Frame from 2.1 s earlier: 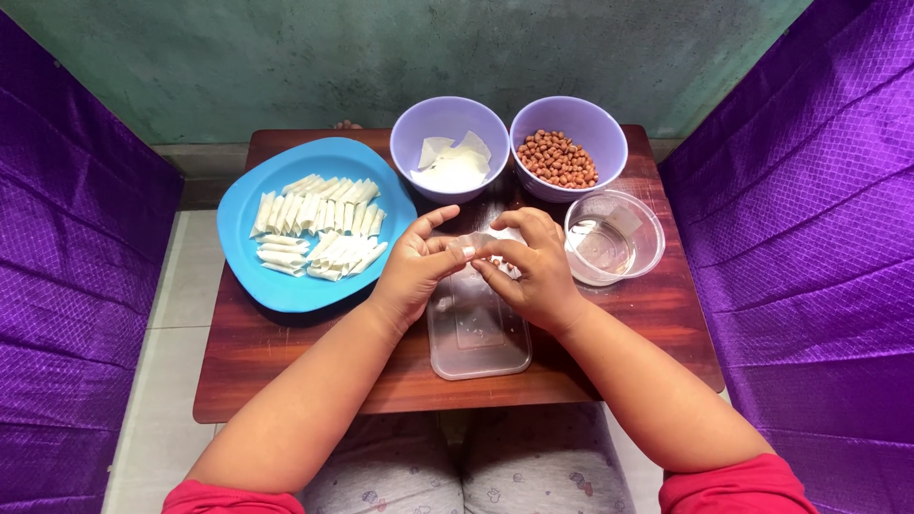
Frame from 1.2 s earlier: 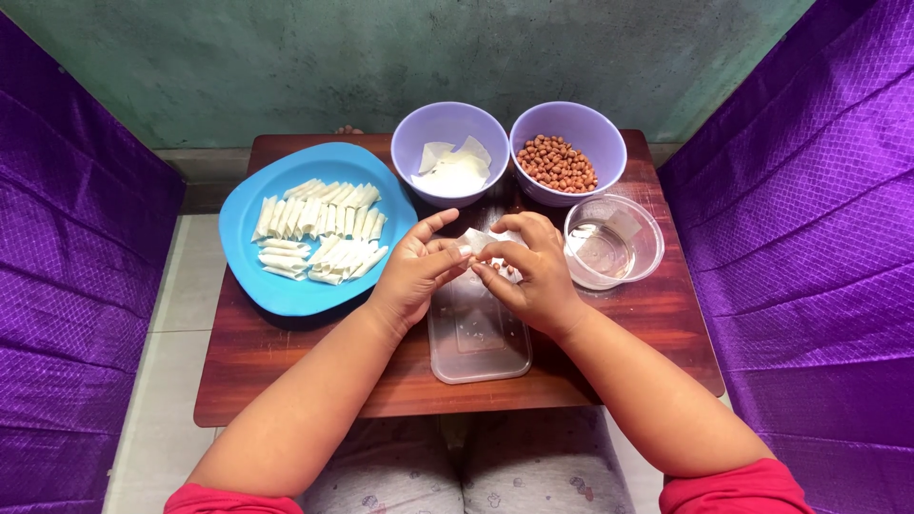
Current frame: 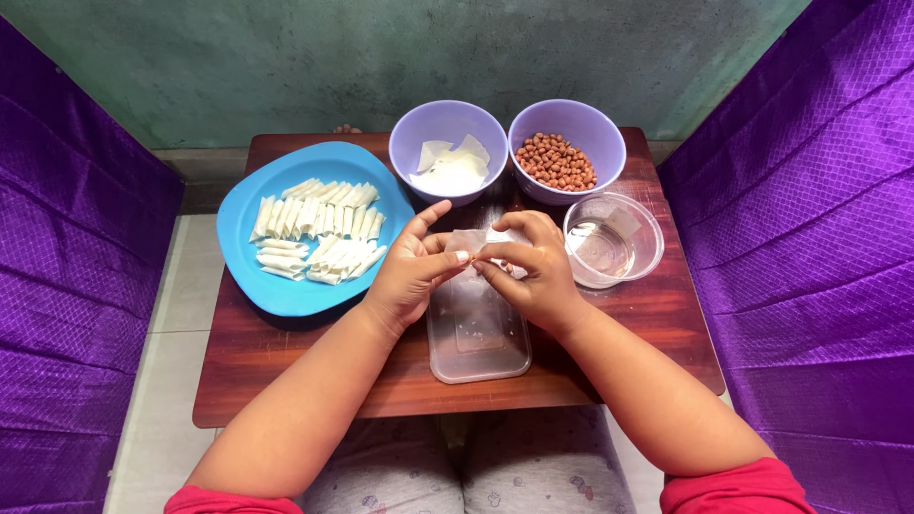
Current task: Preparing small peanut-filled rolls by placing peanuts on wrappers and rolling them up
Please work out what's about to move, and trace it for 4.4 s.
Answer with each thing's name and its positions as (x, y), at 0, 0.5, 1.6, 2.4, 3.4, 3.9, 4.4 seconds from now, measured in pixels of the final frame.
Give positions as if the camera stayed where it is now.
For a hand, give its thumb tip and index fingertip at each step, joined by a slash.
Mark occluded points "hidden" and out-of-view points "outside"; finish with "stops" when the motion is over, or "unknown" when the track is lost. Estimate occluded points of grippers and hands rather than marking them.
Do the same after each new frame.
left hand: (466, 257)/(447, 205) (464, 254)/(446, 205) (466, 252)/(452, 207) (459, 236)/(450, 202) (473, 263)/(460, 205) (469, 261)/(461, 211) (478, 261)/(484, 242)

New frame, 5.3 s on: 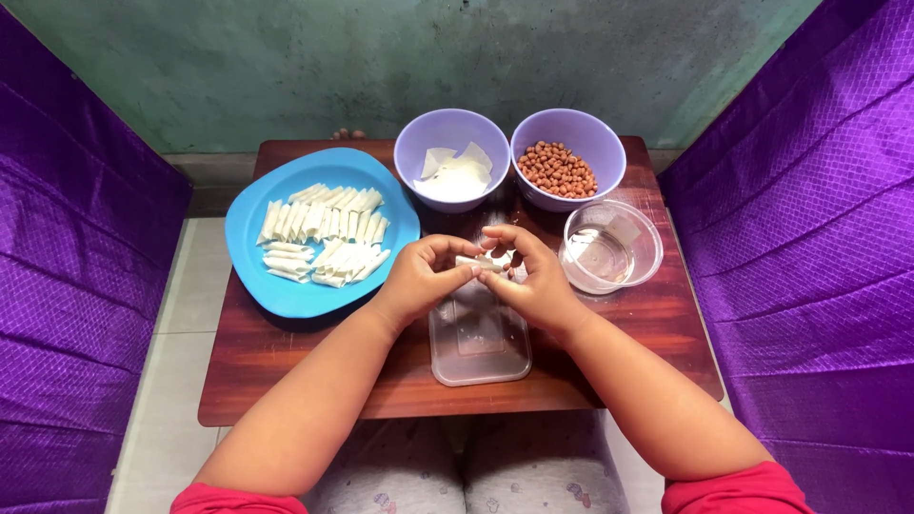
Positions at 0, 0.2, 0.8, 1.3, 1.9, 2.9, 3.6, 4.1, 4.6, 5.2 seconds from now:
thin white wrapper rolled around peanuts: (476, 263) (471, 263) (468, 251) (472, 260) (481, 259) (469, 260) (363, 225) (317, 241) (287, 251) (281, 253)
left hand: (474, 272)/(478, 250) (479, 268)/(482, 249) (451, 246)/(455, 232) (473, 266)/(478, 248) (484, 270)/(486, 243) (481, 266)/(483, 245) (363, 234)/(361, 219) (313, 248)/(313, 236) (275, 254)/(279, 244) (256, 257)/(276, 245)
right hand: (479, 276)/(485, 231) (478, 270)/(480, 240) (484, 260)/(480, 247) (476, 264)/(474, 247) (569, 255)/(577, 223) (480, 268)/(479, 264) (367, 237)/(364, 212) (326, 242)/(321, 229) (309, 250)/(301, 243) (299, 257)/(297, 256)

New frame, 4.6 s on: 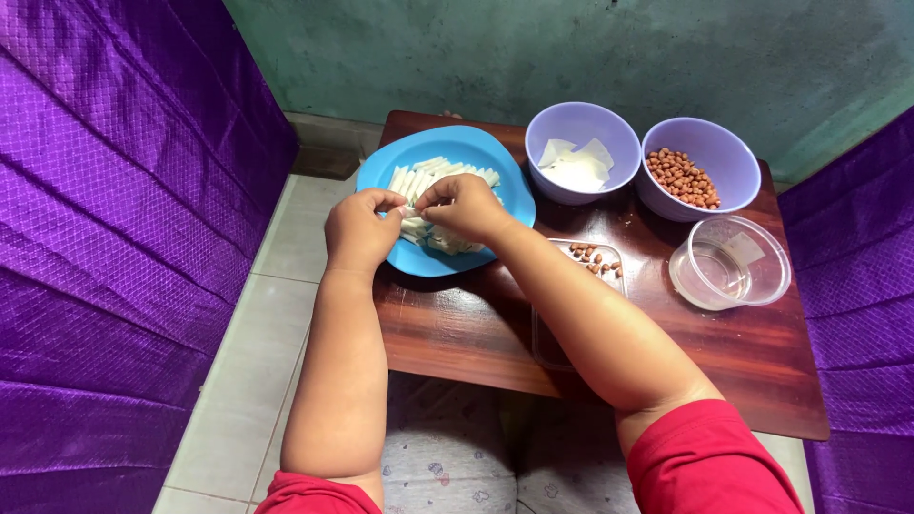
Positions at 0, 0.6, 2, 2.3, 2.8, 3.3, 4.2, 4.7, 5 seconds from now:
small stack of white wrappers: hidden hidden hidden hidden hidden hidden (599, 254) (594, 277) (600, 291)
left hand: (399, 212)/(404, 204) (376, 212)/(394, 204) (561, 305)/(551, 289) (562, 302)/(556, 293) (549, 268)/(547, 249) (542, 260)/(535, 248) (544, 263)/(539, 251) (547, 272)/(538, 267) (543, 278)/(539, 272)
right hand: (426, 214)/(418, 207) (416, 219)/(413, 219) (599, 343)/(606, 287) (598, 346)/(608, 297) (564, 170)/(568, 147) (551, 170)/(553, 166) (579, 252)/(563, 244) (578, 289)/(580, 274) (565, 293)/(567, 287)

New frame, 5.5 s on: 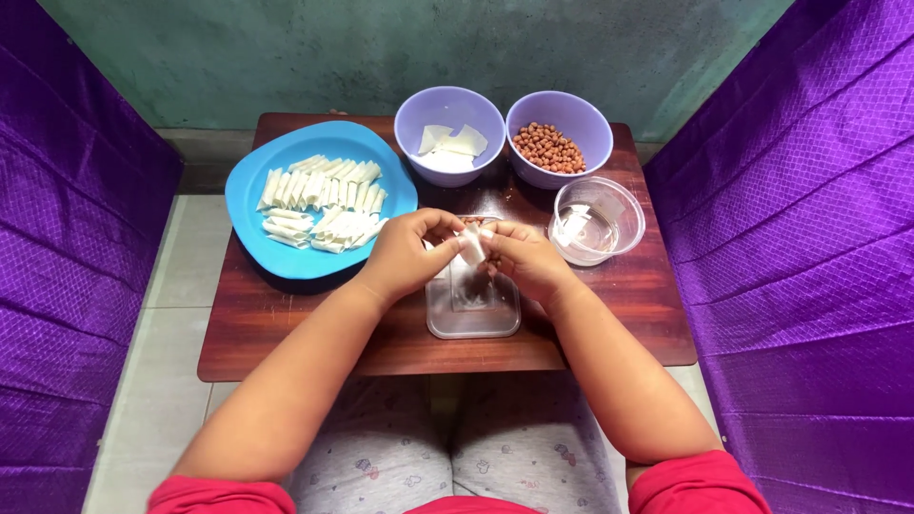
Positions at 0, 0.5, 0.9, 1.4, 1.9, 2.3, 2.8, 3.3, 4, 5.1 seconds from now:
thin white square wrapper: (470, 246) (472, 237) (463, 239) (462, 241) (464, 233) (464, 233) (453, 215) (446, 211) (449, 212) (461, 221)
left hand: (458, 244)/(461, 228) (479, 257)/(472, 217) (464, 238)/(466, 226) (468, 238)/(466, 211) (465, 250)/(462, 206) (475, 237)/(478, 226) (448, 224)/(453, 217) (441, 217)/(444, 208) (446, 217)/(450, 209) (459, 223)/(462, 222)
right hand: (481, 235)/(477, 243) (484, 232)/(483, 236) (468, 254)/(464, 237) (465, 260)/(465, 256) (467, 241)/(464, 232) (476, 235)/(474, 225) (499, 241)/(498, 235) (467, 237)/(463, 230) (516, 228)/(506, 222) (492, 247)/(502, 248)

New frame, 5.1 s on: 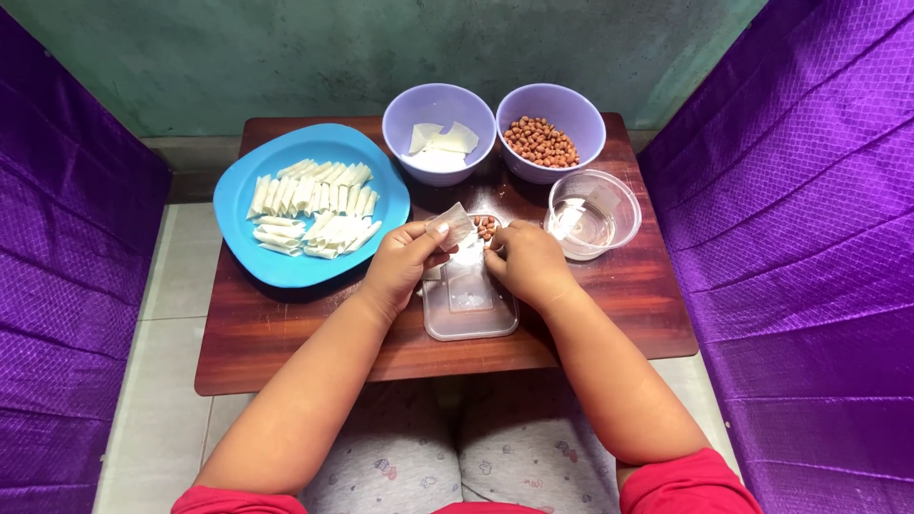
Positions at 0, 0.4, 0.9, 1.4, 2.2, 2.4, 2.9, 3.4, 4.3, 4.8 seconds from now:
left hand: (449, 227)/(452, 226) (451, 230)/(453, 229) (459, 239)/(463, 231) (447, 233)/(455, 221) (445, 238)/(458, 223) (442, 236)/(454, 221) (442, 240)/(452, 215) (450, 245)/(450, 210) (440, 246)/(440, 201) (435, 240)/(442, 199)
right hand: (484, 250)/(496, 251) (476, 241)/(481, 238) (459, 252)/(460, 246) (462, 256)/(461, 250) (446, 265)/(449, 257) (452, 258)/(456, 252) (458, 253)/(460, 250) stops

